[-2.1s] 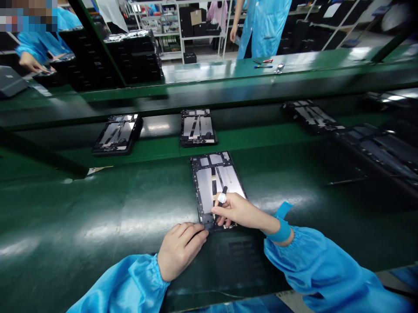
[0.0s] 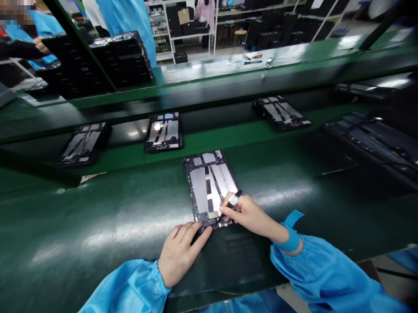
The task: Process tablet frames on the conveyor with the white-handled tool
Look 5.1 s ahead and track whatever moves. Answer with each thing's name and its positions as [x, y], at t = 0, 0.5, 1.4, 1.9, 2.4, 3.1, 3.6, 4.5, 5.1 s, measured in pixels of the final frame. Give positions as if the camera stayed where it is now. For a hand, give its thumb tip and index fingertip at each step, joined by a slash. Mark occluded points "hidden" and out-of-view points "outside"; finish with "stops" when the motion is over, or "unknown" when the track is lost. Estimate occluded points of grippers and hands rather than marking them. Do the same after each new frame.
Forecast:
white-handled black tweezers: [233, 201] [232, 201] [242, 196] [230, 186] [238, 183] [253, 208] [235, 221] [222, 222] [224, 223]
black and silver tablet frame: [211, 187] [212, 185] [199, 108] [184, 110] stops
black and silver tablet frame: [163, 132] [163, 132] [163, 132] hidden hidden [215, 196] [216, 194] [216, 194] [215, 190]
left hand: [198, 238]/[210, 228] [206, 235]/[215, 226] [204, 148]/[202, 143] unknown
right hand: [218, 210]/[222, 212] [218, 209]/[223, 213] [231, 193]/[226, 194] [220, 185]/[215, 186] [227, 180]/[219, 176] [243, 215]/[236, 198] [225, 218]/[217, 210] [211, 220]/[204, 218] [213, 221]/[205, 217]

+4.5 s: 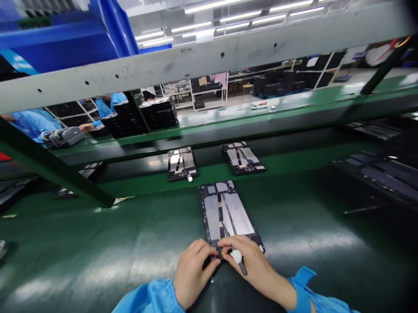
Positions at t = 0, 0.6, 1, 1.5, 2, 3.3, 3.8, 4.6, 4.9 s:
white-handled black tweezers: [237, 256] [238, 257] [238, 256] [237, 256] [237, 260] [265, 262] [254, 274] [248, 268] [246, 272]
left hand: [218, 257]/[218, 256] [219, 259]/[219, 258] [219, 255]/[220, 259] [218, 257]/[219, 260] [211, 267]/[220, 257] [211, 270]/[222, 258] [211, 269]/[220, 261] outside/[240, 311] outside/[240, 312]
right hand: [226, 252]/[218, 248] [227, 253]/[219, 247] [227, 253]/[218, 246] [227, 253]/[219, 246] [227, 253]/[218, 247] [249, 257]/[246, 260] [237, 269]/[229, 266] [233, 278]/[237, 283] [234, 281]/[240, 285]

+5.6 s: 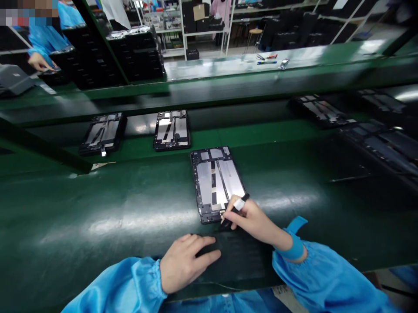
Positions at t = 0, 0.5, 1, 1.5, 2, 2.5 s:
white-handled black tweezers: [237, 206] [219, 189] [218, 190] [218, 190] [233, 195] [235, 195]
left hand: [208, 254]/[219, 250] [200, 228]/[206, 224] [200, 227]/[206, 223] [198, 229]/[209, 222] stops
right hand: [220, 213]/[226, 216] [204, 201]/[212, 202] [203, 202]/[211, 204] [205, 202]/[211, 204] [222, 201]/[224, 205] [220, 201]/[226, 205]

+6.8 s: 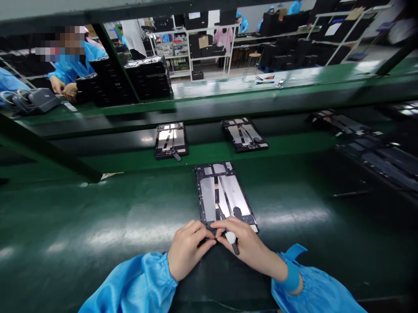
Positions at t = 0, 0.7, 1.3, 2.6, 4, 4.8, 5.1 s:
white-handled black tweezers: [231, 237] [229, 239] [243, 237] [244, 247] [236, 250] [223, 205] [222, 206]
left hand: [214, 238]/[213, 240] [203, 245]/[213, 238] [204, 246]/[215, 237] [204, 246]/[213, 240] [213, 282]/[227, 278] [205, 246]/[209, 242] [205, 246]/[210, 241]
right hand: [220, 235]/[210, 228] [220, 234]/[209, 228] [229, 233]/[218, 223] [231, 244]/[223, 242] [224, 257]/[227, 262] [207, 217]/[217, 219] [209, 218]/[216, 220]

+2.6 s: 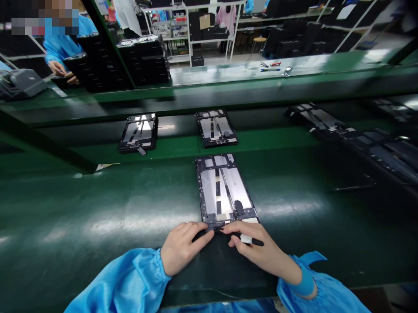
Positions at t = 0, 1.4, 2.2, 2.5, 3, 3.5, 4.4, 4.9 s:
white-handled black tweezers: [245, 239] [236, 241] [223, 198] [223, 198] [223, 200] [241, 203] stops
left hand: [204, 237]/[213, 232] [212, 271]/[226, 267] [205, 238]/[209, 233] [205, 238]/[209, 233] [203, 238]/[210, 232] [200, 238]/[213, 231] [202, 237]/[215, 229] [206, 236]/[220, 227]
right hand: [232, 236]/[224, 235] [223, 248]/[227, 252] [208, 209]/[217, 211] [209, 211]/[217, 213] [209, 211]/[217, 212] [227, 208]/[231, 212] [228, 210]/[232, 215] [228, 209]/[232, 215]

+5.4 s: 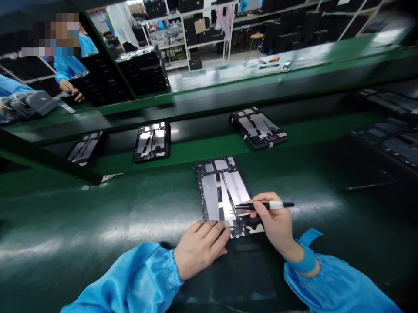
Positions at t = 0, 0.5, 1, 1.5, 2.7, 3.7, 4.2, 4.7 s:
white-handled black tweezers: [266, 205] [252, 196] [245, 190] [252, 187] [234, 237] [234, 239] stops
black and silver tablet frame: [225, 197] [197, 130] [188, 130] stops
black and silver tablet frame: [152, 142] [152, 142] hidden hidden [226, 205] [225, 198] stops
left hand: [225, 247]/[225, 230] [189, 145]/[185, 141] unknown
right hand: [253, 199]/[253, 202] [240, 194]/[237, 194] [234, 188]/[230, 188] [244, 183]/[235, 179] [224, 231]/[214, 229] [222, 234]/[214, 232] stops

